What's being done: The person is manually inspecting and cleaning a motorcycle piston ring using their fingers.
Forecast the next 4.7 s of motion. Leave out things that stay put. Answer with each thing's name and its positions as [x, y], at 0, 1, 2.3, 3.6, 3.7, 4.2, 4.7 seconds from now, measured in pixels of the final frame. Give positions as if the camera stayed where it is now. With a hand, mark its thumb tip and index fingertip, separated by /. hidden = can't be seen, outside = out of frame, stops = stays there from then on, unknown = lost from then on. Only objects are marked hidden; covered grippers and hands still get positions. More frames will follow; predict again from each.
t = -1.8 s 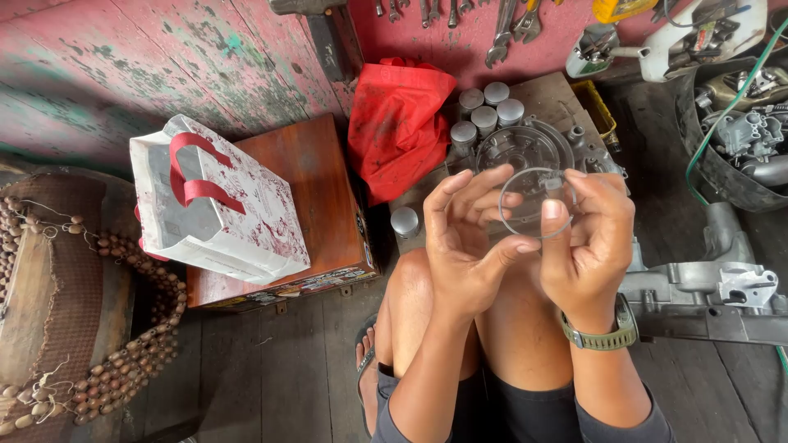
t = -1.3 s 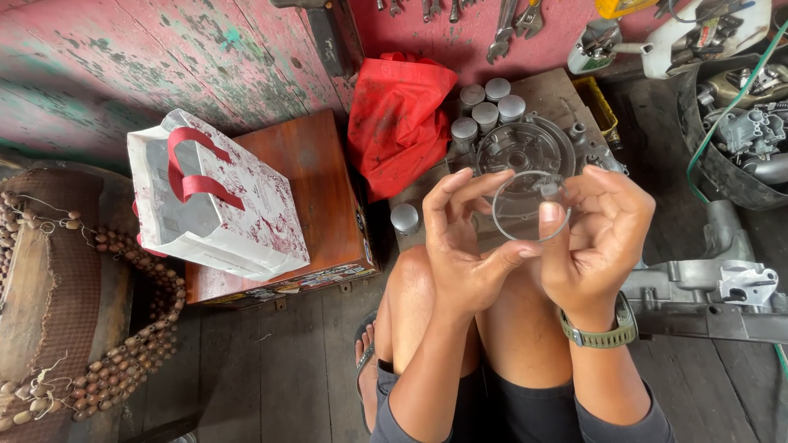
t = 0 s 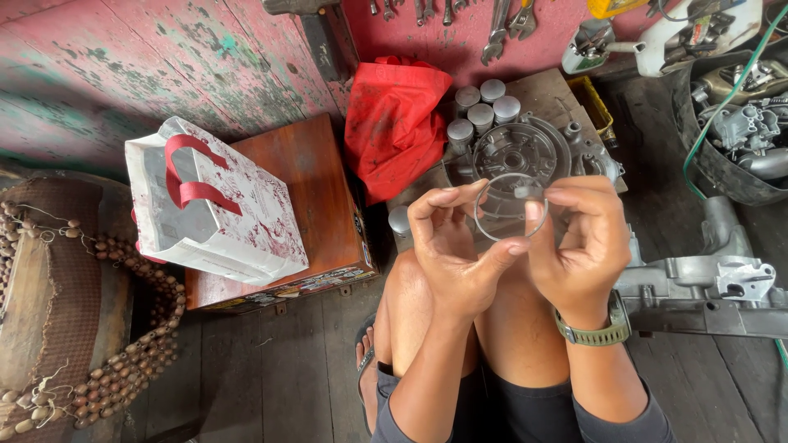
small dark gray brush: [529, 193] [510, 191] [520, 187] [507, 190] [522, 185] [507, 191] [509, 187]
right hand: [533, 197]/[545, 194] [513, 196]/[524, 189] [522, 196]/[539, 189] [516, 192]/[525, 190] [530, 192]/[540, 187] [512, 193]/[522, 190] [518, 191]/[525, 186]

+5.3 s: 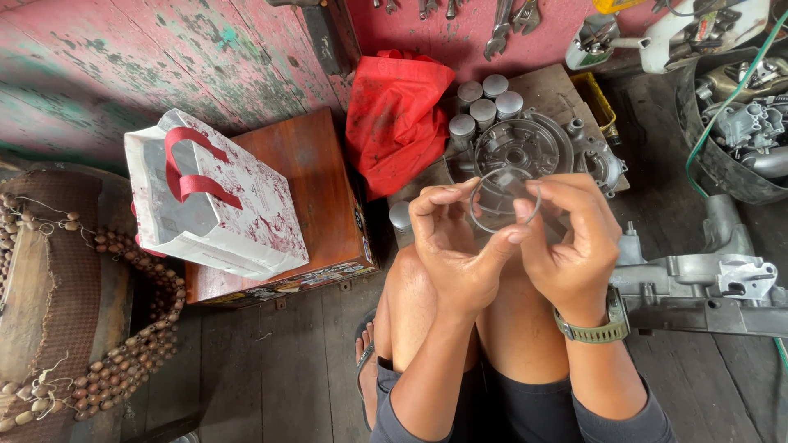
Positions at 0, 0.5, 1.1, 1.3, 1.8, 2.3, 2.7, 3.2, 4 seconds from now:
small dark gray brush: [512, 183] [505, 187] [511, 187] [500, 191] [503, 190] [514, 185] [496, 189] [506, 185] [492, 202]
right hand: [517, 192]/[524, 185] [511, 193]/[517, 186] [518, 191]/[524, 185] [506, 196]/[512, 190] [510, 195]/[516, 188] [519, 195]/[526, 183] [510, 200]/[508, 189] [525, 195]/[523, 183] [516, 201]/[506, 193]

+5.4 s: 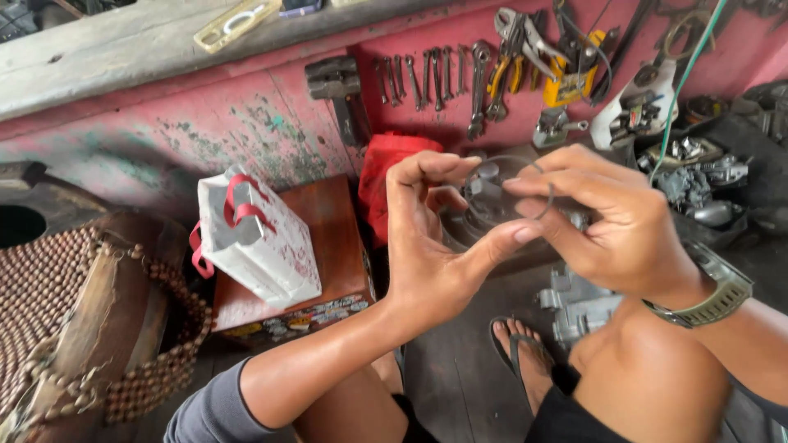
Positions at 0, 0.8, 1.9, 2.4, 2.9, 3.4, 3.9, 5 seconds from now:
thin metal piston ring: [508, 193] [511, 189] [513, 192] [511, 193] [513, 195] [518, 199] [521, 196] [525, 202]
small dark gray brush: [495, 182] [507, 185] [511, 186] [509, 204] [511, 204] [513, 206] [514, 205] [519, 195]
left hand: [523, 233]/[451, 165] [520, 227]/[457, 161] [520, 239]/[456, 157] [517, 241]/[456, 155] [516, 246]/[457, 157] [516, 250]/[459, 160] [515, 249]/[460, 160] [514, 244]/[468, 163]
right hand: [539, 214]/[517, 189] [544, 213]/[530, 197] [553, 218]/[534, 198] [552, 222]/[525, 207] [554, 227]/[529, 209] [559, 226]/[534, 207] [562, 223]/[536, 204] [567, 212]/[544, 191]

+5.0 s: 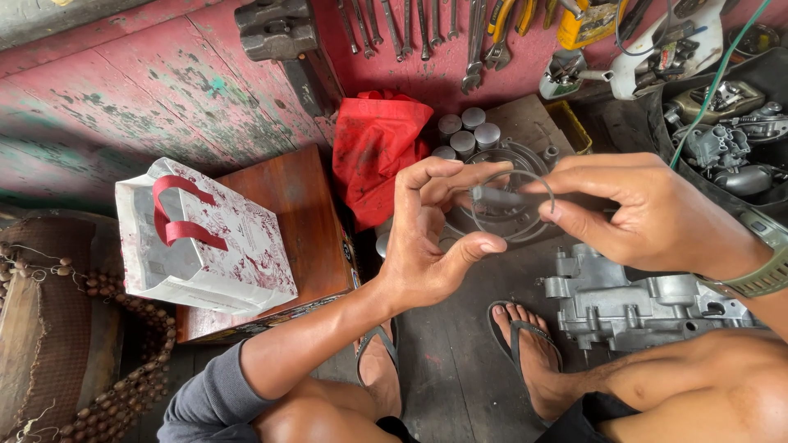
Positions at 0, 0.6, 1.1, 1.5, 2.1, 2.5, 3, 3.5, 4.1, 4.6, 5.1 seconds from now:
small dark gray brush: [507, 199] [510, 219] [511, 206] [511, 201] [516, 179] [518, 167] [518, 166] [514, 176] [521, 194] [523, 189] [523, 181]
left hand: [502, 247]/[455, 170] [505, 249]/[461, 172] [501, 245]/[465, 172] [500, 244]/[468, 171] [512, 246]/[471, 157] [512, 237]/[484, 164] [513, 232]/[478, 159] [517, 233]/[488, 161] [516, 238]/[491, 161] [516, 241]/[495, 165] [517, 242]/[498, 164]
right hand: [554, 215]/[532, 195] [561, 231]/[536, 214] [562, 222]/[536, 203] [561, 218]/[531, 168] [565, 200]/[528, 169] [564, 189]/[533, 158] [561, 189]/[536, 151] [558, 201]/[544, 147] [559, 214]/[553, 151] [562, 207]/[556, 146] [569, 200]/[553, 142]

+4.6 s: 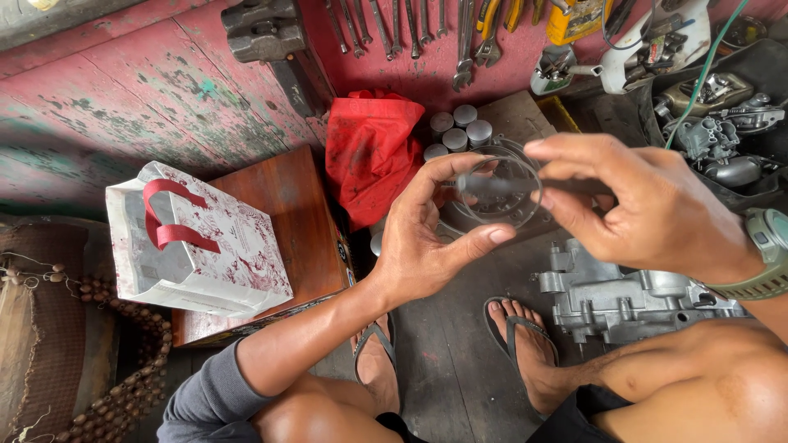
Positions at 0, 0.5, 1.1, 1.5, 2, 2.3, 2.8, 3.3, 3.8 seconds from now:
thin metal piston ring: [502, 193] [502, 194] [505, 198] [508, 205] [510, 201] [507, 202] [504, 206] [505, 213] [505, 217]
small dark gray brush: [511, 186] [511, 178] [511, 183] [511, 204] [511, 189] [511, 184] [506, 197] [509, 201] [512, 225]
left hand: [505, 238]/[482, 162] [505, 239]/[485, 161] [505, 243]/[488, 163] [503, 249]/[490, 167] [504, 245]/[492, 161] [515, 256]/[493, 162] [510, 250]/[492, 165] [507, 258]/[499, 171] [502, 260]/[500, 173]
right hand: [550, 203]/[542, 142] [557, 195]/[539, 138] [556, 198]/[535, 144] [554, 215]/[530, 163] [558, 202]/[533, 161] [555, 200]/[534, 160] [553, 209]/[529, 156] [555, 212]/[535, 154] [559, 233]/[534, 170]

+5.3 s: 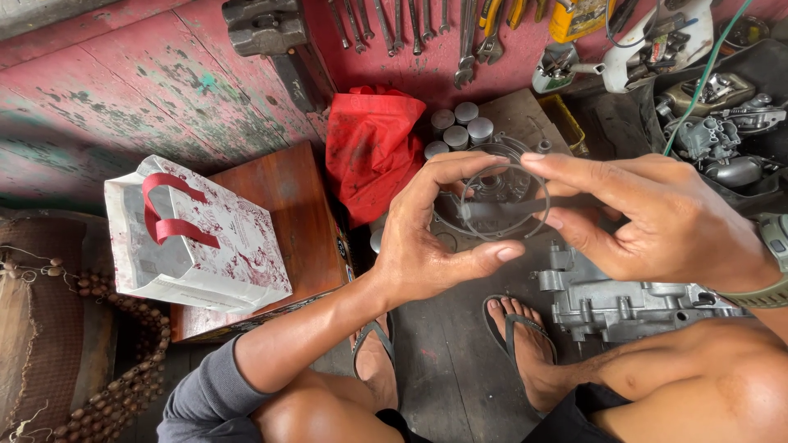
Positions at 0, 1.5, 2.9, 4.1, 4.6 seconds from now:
small dark gray brush: [510, 210] [514, 178] [518, 198] [508, 199] [511, 188]
left hand: [513, 252]/[489, 164] [487, 227]/[489, 161] [507, 260]/[499, 166] [514, 256]/[471, 166] [516, 253]/[469, 167]
right hand: [556, 221]/[536, 157] [564, 188]/[537, 158] [565, 206]/[543, 152] [550, 205]/[531, 151] [557, 192]/[539, 139]

